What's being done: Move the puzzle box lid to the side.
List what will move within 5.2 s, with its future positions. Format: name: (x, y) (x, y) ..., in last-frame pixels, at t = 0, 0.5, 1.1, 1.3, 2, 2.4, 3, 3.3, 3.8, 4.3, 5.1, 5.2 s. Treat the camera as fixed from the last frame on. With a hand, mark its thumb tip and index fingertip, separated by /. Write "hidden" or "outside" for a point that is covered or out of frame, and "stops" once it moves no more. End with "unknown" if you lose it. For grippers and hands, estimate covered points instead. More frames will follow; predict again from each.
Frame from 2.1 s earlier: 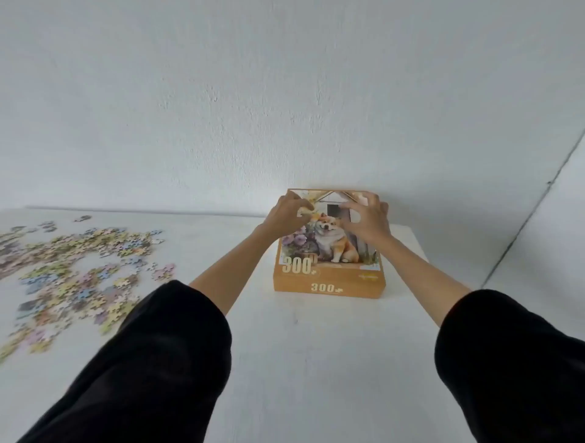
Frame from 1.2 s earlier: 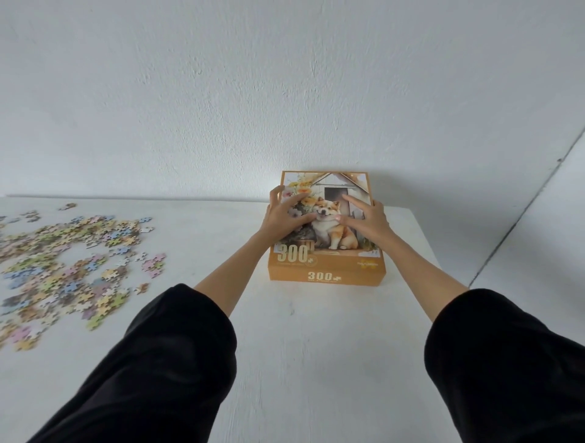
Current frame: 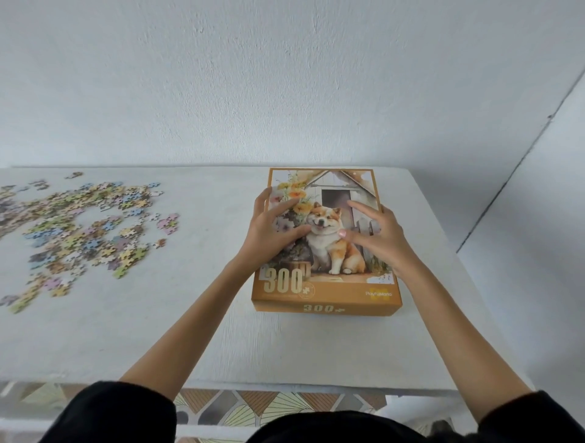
orange puzzle box lid with dog picture: (325, 237) (332, 209) (448, 162) (467, 170) (395, 192) (379, 193) stops
white puzzle box bottom: hidden hidden (280, 245) (280, 245) (280, 245) (280, 245) (280, 245) (280, 245) (280, 245) (278, 249) (276, 181) (276, 187)
left hand: (309, 227)/(298, 196) (307, 185)/(300, 158) (422, 138)/(412, 117) (440, 157)/(430, 137) (382, 171)/(369, 158) (366, 172)/(354, 157) (364, 172)/(350, 160) (341, 161)/(331, 154) (260, 228)/(250, 207) (246, 238)/(241, 222) (252, 170)/(253, 160) (252, 176)/(253, 166)
right hand: (337, 231)/(346, 196) (349, 196)/(357, 163) (468, 143)/(468, 124) (483, 155)/(483, 135) (408, 177)/(410, 163) (391, 176)/(392, 162) (389, 175)/(394, 158) (365, 167)/(368, 145) (312, 235)/(310, 210) (312, 253)/(309, 230) (300, 180)/(307, 166) (301, 183)/(310, 168)

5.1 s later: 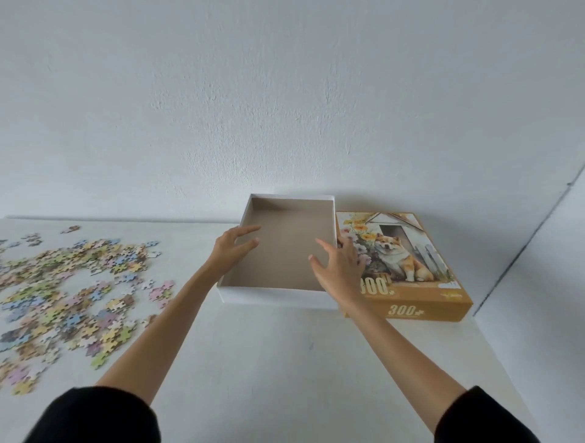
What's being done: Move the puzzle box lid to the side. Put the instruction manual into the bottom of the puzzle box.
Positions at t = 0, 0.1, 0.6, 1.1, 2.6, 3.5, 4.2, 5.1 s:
white puzzle box bottom: (284, 250) (284, 256) (285, 263) (289, 263) (295, 263) stops
left hand: (259, 239)/(261, 227) (258, 244)/(260, 232) (258, 252)/(257, 238) (267, 260)/(264, 240) outside outside outside outside
right hand: (310, 253)/(318, 236) (311, 254)/(321, 237) (329, 251)/(334, 232) (329, 264)/(334, 244) outside/(3, 267) outside outside outside

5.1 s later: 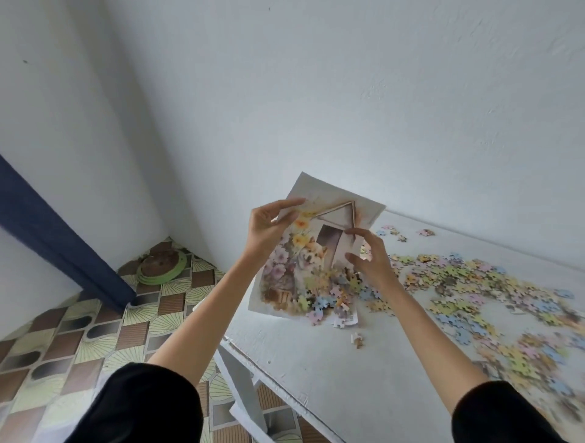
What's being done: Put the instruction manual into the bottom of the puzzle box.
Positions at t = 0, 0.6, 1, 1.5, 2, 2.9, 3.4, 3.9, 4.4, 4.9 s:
instruction sheet with dog picture: (314, 247) (332, 213) (329, 199) (463, 210) outside outside outside outside outside outside
left hand: (298, 216)/(302, 197) (303, 204)/(304, 186) (301, 233)/(302, 193) (420, 245)/(433, 199) outside outside outside outside outside outside
right hand: (344, 255)/(344, 234) (368, 215)/(362, 194) (370, 233)/(358, 203) (490, 250)/(507, 209) outside outside outside outside outside outside

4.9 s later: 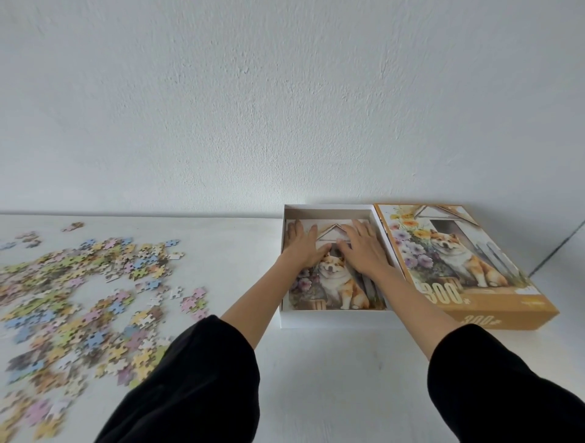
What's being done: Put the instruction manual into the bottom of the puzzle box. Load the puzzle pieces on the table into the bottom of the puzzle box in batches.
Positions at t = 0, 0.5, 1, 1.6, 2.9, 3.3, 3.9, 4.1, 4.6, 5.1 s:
pile of colorful puzzle pieces: (87, 309) (87, 309) (87, 309) (87, 309) (87, 309) (87, 309) (87, 309) (87, 309) (56, 309) (70, 313)
left hand: (329, 244)/(313, 224) (321, 242)/(318, 228) (334, 283)/(326, 253) (329, 282)/(321, 259) (286, 230)/(289, 220) (157, 241)/(166, 229) (96, 280)/(111, 259) (98, 282)/(111, 259) (99, 282)/(113, 260) (89, 283)/(108, 263)
right hand: (340, 239)/(344, 223) (347, 242)/(342, 226) (347, 283)/(340, 255) (345, 280)/(341, 260) (309, 235)/(308, 214) (184, 246)/(189, 224) (113, 280)/(118, 257) (168, 275)/(177, 257) (141, 307)/(157, 281) (158, 260)/(167, 247)

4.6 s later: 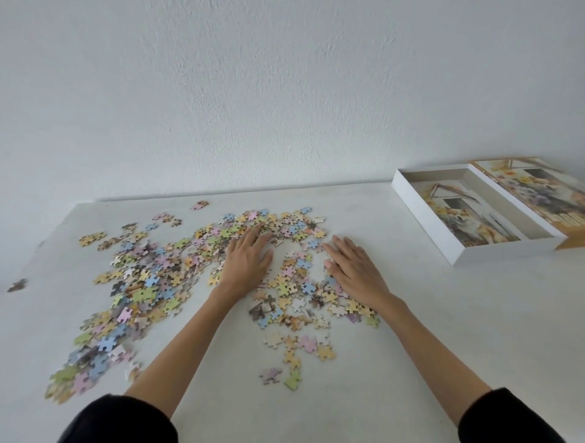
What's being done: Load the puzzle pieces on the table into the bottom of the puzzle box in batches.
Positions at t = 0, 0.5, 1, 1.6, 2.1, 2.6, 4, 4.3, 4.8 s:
pile of colorful puzzle pieces: (219, 279) (225, 283) (226, 284) (231, 283) (228, 272) (239, 273) (229, 278) (232, 277) (233, 282)
left hand: (270, 248)/(270, 228) (267, 248)/(270, 230) (263, 249)/(265, 232) (247, 235)/(254, 228) (95, 245)/(95, 233) (112, 234)/(103, 223) (108, 258)/(101, 240) (138, 252)/(136, 236) (147, 221)/(155, 216)
right hand: (326, 261)/(324, 240) (320, 222)/(317, 212) (297, 224)/(289, 212) (274, 241)/(265, 222) (236, 262)/(230, 236) (232, 260)/(229, 236) (231, 259)/(229, 238) (231, 259)/(228, 240) (206, 208)/(199, 198)

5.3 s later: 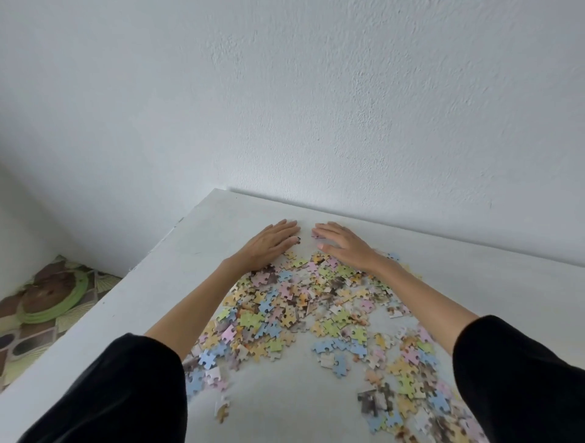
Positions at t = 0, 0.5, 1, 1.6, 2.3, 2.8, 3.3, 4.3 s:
pile of colorful puzzle pieces: (320, 311) (334, 329) (335, 331) (340, 345) (340, 342) (350, 376) (346, 355) (346, 337)
left hand: (293, 239)/(299, 225) (308, 271)/(314, 258) (269, 272)/(271, 253) (346, 295)/(339, 260) (343, 293)/(344, 266) (342, 293)/(344, 266) (343, 293)/(344, 267) (300, 280)/(304, 268)
right hand: (317, 243)/(313, 227) (334, 272)/(323, 254) (367, 287)/(368, 259) (470, 417)/(462, 337) (432, 422)/(459, 349) outside/(411, 413) outside/(377, 355) (374, 345)/(377, 297)

